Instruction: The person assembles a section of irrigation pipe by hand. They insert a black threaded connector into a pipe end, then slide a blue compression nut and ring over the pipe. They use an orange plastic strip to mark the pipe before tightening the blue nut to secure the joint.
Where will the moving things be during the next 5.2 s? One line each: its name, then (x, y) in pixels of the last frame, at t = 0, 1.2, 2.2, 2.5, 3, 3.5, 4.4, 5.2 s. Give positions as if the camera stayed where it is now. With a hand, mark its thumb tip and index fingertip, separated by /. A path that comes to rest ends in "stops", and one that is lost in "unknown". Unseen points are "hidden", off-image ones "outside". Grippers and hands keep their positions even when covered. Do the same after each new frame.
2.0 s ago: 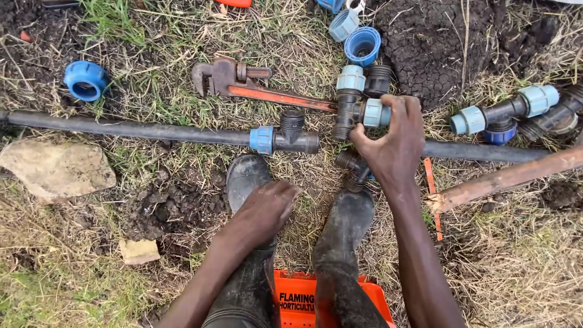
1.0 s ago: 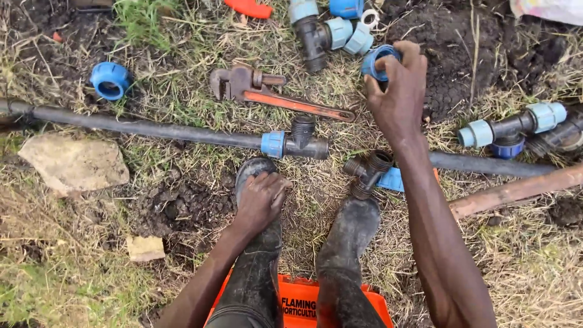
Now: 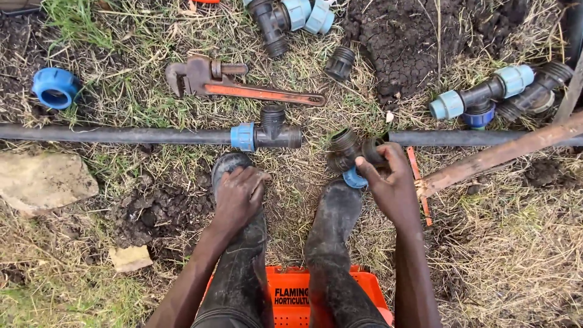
light blue compression nut: (355, 178) (345, 167) (308, 180) stops
cream split grip ring: hidden (351, 144) (351, 144) (351, 149) (329, 160) (317, 149) (341, 172) (341, 172)
plain black irrigation pipe: (460, 138) (460, 138) (460, 138) (460, 138) (460, 138) (460, 138) (460, 138) (422, 140)
right hand: (360, 163)/(365, 159) (355, 163)/(355, 152) (319, 178)/(333, 166) (342, 153)/(352, 136) (331, 159)/(322, 145) (311, 143)/(307, 147) (374, 157)/(374, 153) (327, 136)/(317, 147)

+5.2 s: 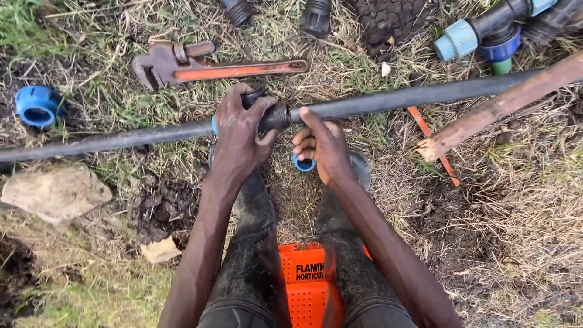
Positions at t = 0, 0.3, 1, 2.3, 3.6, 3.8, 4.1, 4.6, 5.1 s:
plain black irrigation pipe: (419, 96) (414, 94) (413, 101) (429, 105) (431, 110) (424, 110) (409, 104) (399, 106) (399, 100)
left hand: (270, 132)/(272, 107) (265, 134)/(254, 78) (251, 135)/(242, 81) (259, 143)/(249, 84) (262, 137)/(260, 95) (265, 131)/(255, 89) (259, 127)/(250, 87) (255, 128)/(249, 92) (254, 134)/(242, 95)
right hand: (306, 112)/(300, 125) (311, 102)/(297, 118) (320, 106)/(307, 126) (354, 112)/(343, 119) (396, 92)/(393, 107) (389, 96)/(386, 104) (345, 132)/(355, 129) (302, 132)/(295, 114) (313, 136)/(314, 125)

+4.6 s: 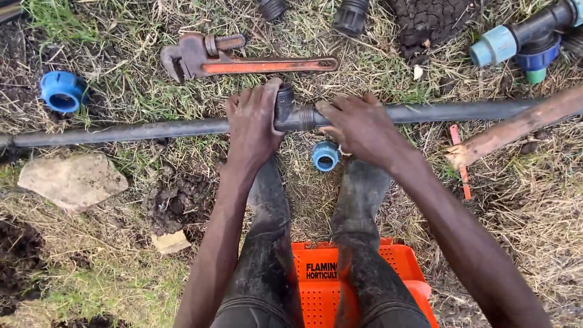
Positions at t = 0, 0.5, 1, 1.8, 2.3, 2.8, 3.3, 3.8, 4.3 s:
light blue compression nut: (325, 157) (325, 157) (326, 155) (313, 151) (312, 150) (318, 153) stops
cream split grip ring: (344, 149) (344, 149) (349, 147) (347, 153) (337, 156) (320, 156) (320, 159) (318, 157) (315, 155)
left hand: (280, 126)/(278, 89) (278, 131)/(270, 92) (319, 167)/(327, 146) (286, 152)/(301, 130) (286, 147)/(305, 126) (293, 145)/(318, 128) (314, 168)/(326, 135) (316, 174)/(314, 128) (308, 163)/(318, 132)
right hand: (328, 132)/(322, 114) (341, 137)/(342, 126) (343, 154)/(347, 148) (349, 160)/(356, 151) (338, 167)/(348, 154) (313, 175)/(329, 152) (326, 164)/(335, 153) (326, 163)/(331, 151) (324, 159)/(326, 148)

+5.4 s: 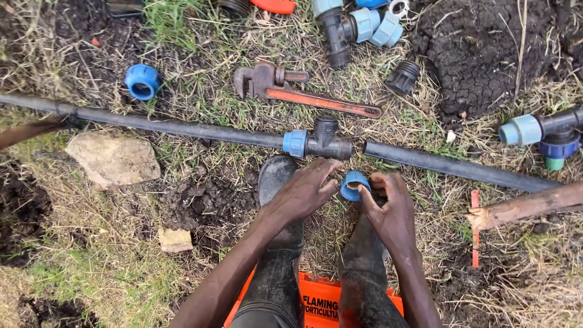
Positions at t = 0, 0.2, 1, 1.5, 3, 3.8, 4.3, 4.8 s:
bare black threaded tee fitting: (235, 6) (235, 6) outside outside (331, 169) (323, 74) stops
black rubber O-ring: hidden hidden hidden hidden hidden (377, 179) (378, 172) (372, 164)
left hand: (337, 186)/(338, 162) (333, 171)/(338, 155) outside (241, 8)/outside (328, 195)/(312, 171) (338, 128)/(324, 93) (333, 167)/(348, 146) (344, 173)/(362, 152)
right hand: (359, 191)/(371, 180) (362, 191)/(372, 186) (369, 189)/(373, 189) (369, 187)/(372, 189) (361, 194)/(356, 186) (391, 178)/(382, 166) (388, 178)/(389, 164) (379, 175)/(380, 170)

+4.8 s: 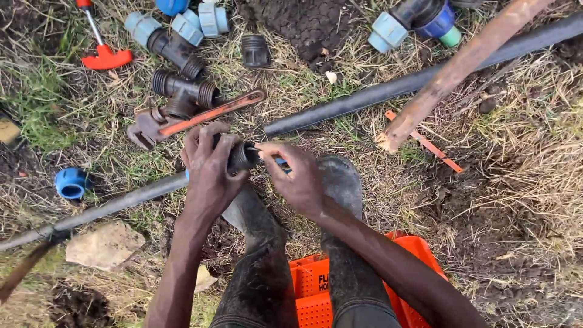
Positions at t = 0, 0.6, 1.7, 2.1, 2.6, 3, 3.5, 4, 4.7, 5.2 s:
plain black irrigation pipe: (401, 87) (401, 87) (401, 87) (401, 87) (401, 87) (401, 87) (401, 87) (401, 87) (393, 97) (393, 97)
right hand: (266, 156)/(261, 152) (257, 158)/(260, 160) (252, 152)/(250, 140) (245, 148)/(250, 140) (247, 161)/(247, 145) (247, 156)/(249, 141) (252, 148)/(249, 140) (285, 143)/(287, 139) (305, 119)/(314, 127) (299, 125)/(313, 127)

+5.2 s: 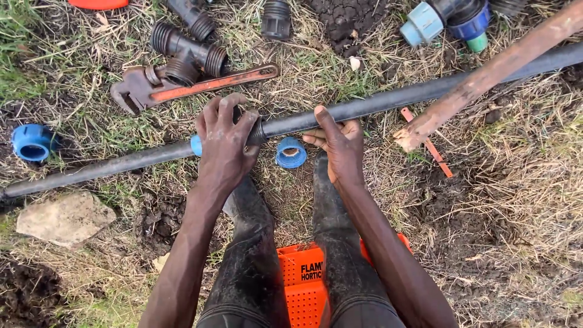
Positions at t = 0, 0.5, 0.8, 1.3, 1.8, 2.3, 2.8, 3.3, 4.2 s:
black rubber O-ring: hidden hidden hidden hidden hidden hidden (273, 143) (261, 138) (264, 139)
black pipe with tee fitting and blue nut: (240, 133) (240, 137) (239, 138) (239, 134) (239, 126) (237, 130) (224, 122) stops
plain black irrigation pipe: (405, 96) (405, 97) (402, 98) (402, 99) (407, 96) (396, 99) (396, 99) (382, 101) (393, 108)
left hand: (250, 143)/(256, 121) (252, 144)/(259, 123) (248, 144)/(256, 123) (251, 142)/(258, 121) (251, 137)/(256, 116) (250, 137)/(255, 117) (264, 143)/(272, 131) (252, 136)/(257, 127) (267, 153)/(263, 127)
right hand: (318, 110)/(327, 115) (316, 113)/(324, 116) (317, 109)/(328, 114) (313, 109)/(325, 112) (339, 103)/(347, 108) (269, 132)/(275, 125) (280, 148)/(287, 143) (299, 136)/(291, 118) (303, 149)/(305, 121)

